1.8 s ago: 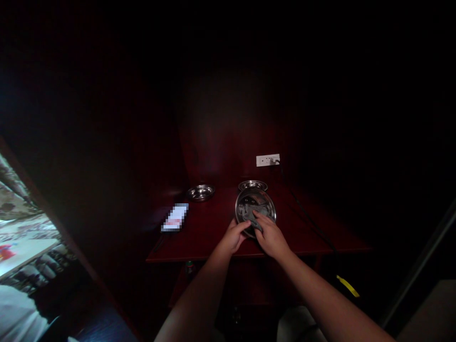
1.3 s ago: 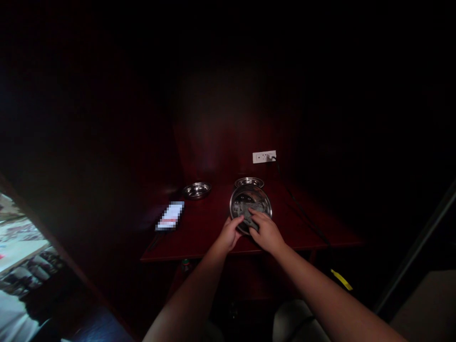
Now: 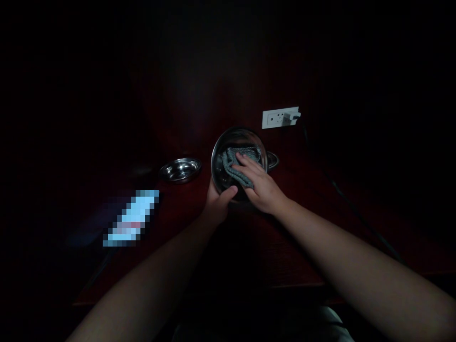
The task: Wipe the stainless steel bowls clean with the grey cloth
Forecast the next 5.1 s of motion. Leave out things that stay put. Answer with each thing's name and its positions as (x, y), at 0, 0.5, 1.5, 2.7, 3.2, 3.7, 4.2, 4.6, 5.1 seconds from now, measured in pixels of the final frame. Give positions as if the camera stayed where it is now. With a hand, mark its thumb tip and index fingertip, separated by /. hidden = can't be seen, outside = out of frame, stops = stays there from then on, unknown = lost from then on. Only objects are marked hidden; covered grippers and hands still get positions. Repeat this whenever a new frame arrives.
grey cloth: (239, 165) (230, 183) (244, 164) (237, 189) (238, 187) (237, 186) (238, 187) (238, 187) (238, 180)
left hand: (236, 187)/(227, 165) (227, 181)/(225, 173) (232, 184)/(232, 171) (222, 174)/(225, 169) stops
right hand: (247, 185)/(230, 167) (245, 196)/(222, 184) (251, 182)/(236, 167) (240, 197)/(226, 185) (240, 196)/(235, 194) (240, 197)/(233, 194) unknown

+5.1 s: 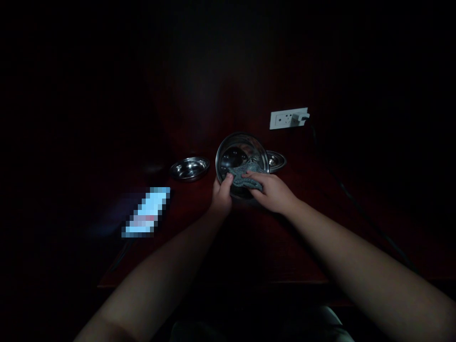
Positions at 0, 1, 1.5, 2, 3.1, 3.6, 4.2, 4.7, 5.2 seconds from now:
grey cloth: (245, 179) (247, 169) (244, 185) (244, 186) (244, 189) (244, 186) (243, 186) stops
right hand: (251, 188)/(241, 178) (251, 184)/(241, 173) (248, 190)/(248, 195) (243, 193)/(249, 195) (249, 189)/(239, 194) (243, 196)/(237, 183) (245, 212)/(235, 186) (247, 194)/(237, 187) (247, 192)/(233, 182)

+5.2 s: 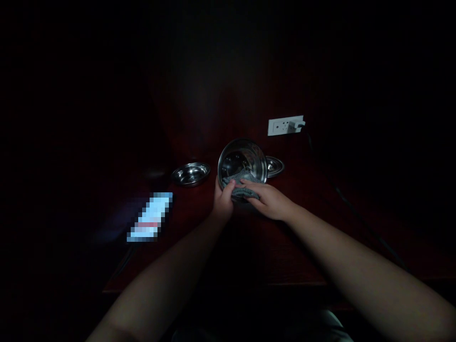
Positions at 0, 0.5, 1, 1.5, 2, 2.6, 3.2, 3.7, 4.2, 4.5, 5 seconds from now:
large stainless steel bowl: (242, 170) (252, 175) (258, 179) (247, 172) (248, 172) (249, 173) (245, 171) (247, 170) (250, 173) (244, 169) (242, 169)
grey cloth: (243, 188) (252, 170) (248, 178) (243, 187) (250, 173) (247, 176) (248, 194) (249, 176) (246, 185) (245, 190) (245, 190)
left hand: (234, 180)/(229, 171) (242, 186)/(237, 172) (246, 187)/(244, 173) (235, 181)/(234, 172) (237, 181)/(234, 172) (237, 181)/(235, 171) (235, 180)/(233, 173) (236, 180)/(234, 171) (238, 180)/(236, 172) (235, 178)/(232, 172) (233, 178)/(229, 170)
right hand: (248, 197)/(234, 188) (254, 185)/(245, 174) (250, 192)/(237, 179) (247, 196)/(233, 186) (253, 186)/(245, 172) (251, 189)/(241, 173) (245, 198)/(238, 194) (253, 187)/(244, 174) (250, 194)/(237, 184) (248, 197)/(236, 187) (246, 200)/(238, 185)

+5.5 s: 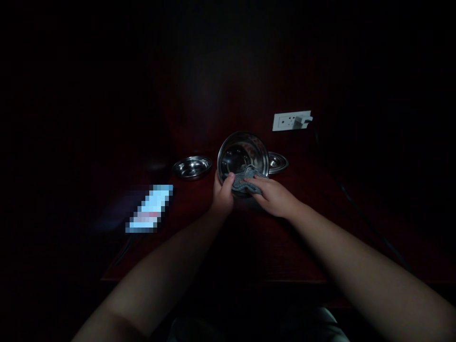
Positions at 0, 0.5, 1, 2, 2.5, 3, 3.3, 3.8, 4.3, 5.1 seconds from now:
large stainless steel bowl: (243, 164) (242, 164) (242, 164) (244, 165) (249, 168) (249, 172) (247, 170) (251, 173) (261, 180) (240, 168)
grey cloth: (247, 183) (248, 178) (247, 183) (247, 183) (251, 174) (247, 187) (248, 185) (255, 169) (252, 172) (243, 187)
left hand: (233, 172)/(229, 164) (232, 172)/(229, 165) (232, 172)/(229, 166) (233, 173)/(232, 169) (239, 174)/(236, 168) (237, 176)/(236, 170) (236, 176)/(234, 169) (241, 181)/(238, 172) (245, 182)/(249, 175) (232, 176)/(228, 168)
right hand: (253, 192)/(241, 184) (254, 189)/(245, 181) (251, 193)/(240, 187) (251, 191)/(246, 193) (254, 186)/(244, 175) (247, 193)/(245, 198) (252, 190)/(250, 194) (256, 179)/(249, 169) (252, 182)/(244, 169) (245, 195)/(237, 189)

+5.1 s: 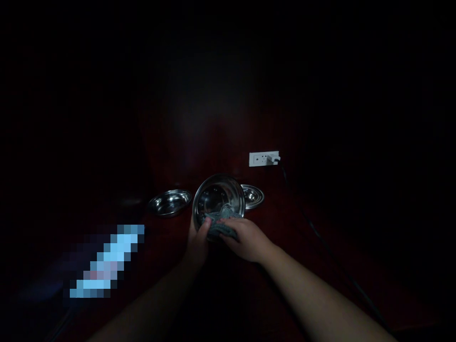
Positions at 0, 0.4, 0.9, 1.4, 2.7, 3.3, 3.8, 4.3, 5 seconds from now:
large stainless steel bowl: (219, 206) (219, 207) (218, 206) (221, 207) (233, 227) (231, 225) (220, 205) (215, 204) (227, 208)
grey cloth: (222, 227) (225, 212) (223, 223) (227, 215) (235, 219) (239, 220) (270, 195) (255, 206) (254, 214)
left hand: (209, 216)/(207, 206) (211, 215)/(207, 203) (207, 213)/(204, 203) (210, 215)/(207, 202) (218, 234)/(217, 221) (214, 233)/(213, 218) (206, 213)/(205, 203) (201, 213)/(202, 209) (213, 217)/(220, 215)
right hand: (223, 237)/(216, 229) (234, 230)/(223, 217) (226, 237)/(213, 229) (232, 228)/(227, 224) (242, 240)/(231, 220) (243, 238)/(233, 218) (280, 189)/(274, 186) (270, 195)/(249, 192) (258, 198)/(259, 203)

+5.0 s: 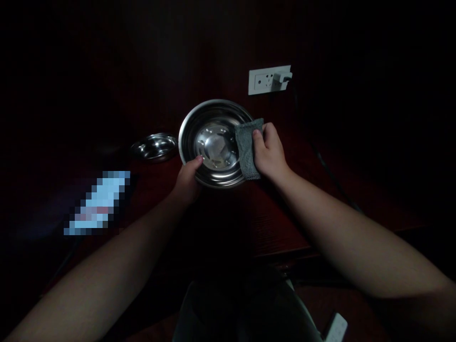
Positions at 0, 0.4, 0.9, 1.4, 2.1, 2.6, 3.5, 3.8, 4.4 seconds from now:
large stainless steel bowl: (217, 143) (224, 148) (237, 169) (223, 149) (231, 162) (235, 166) (230, 152) (229, 151) (230, 148)
grey cloth: (249, 148) (253, 147) (257, 154) (253, 151) (257, 159) (257, 157) (256, 156) stops
left hand: (201, 154)/(209, 152) (208, 161)/(217, 160) (214, 172)/(227, 171) (210, 165)/(217, 153) (206, 171)/(222, 160) (201, 155)/(221, 152) (217, 170)/(216, 150) (217, 170)/(213, 148) (216, 169)/(213, 147)
right hand: (255, 128)/(255, 135) (255, 125)/(258, 134) (246, 142)/(255, 142) (249, 132)/(250, 140) (248, 143)/(248, 149) (247, 140)/(251, 145) (251, 135)/(255, 142) stops

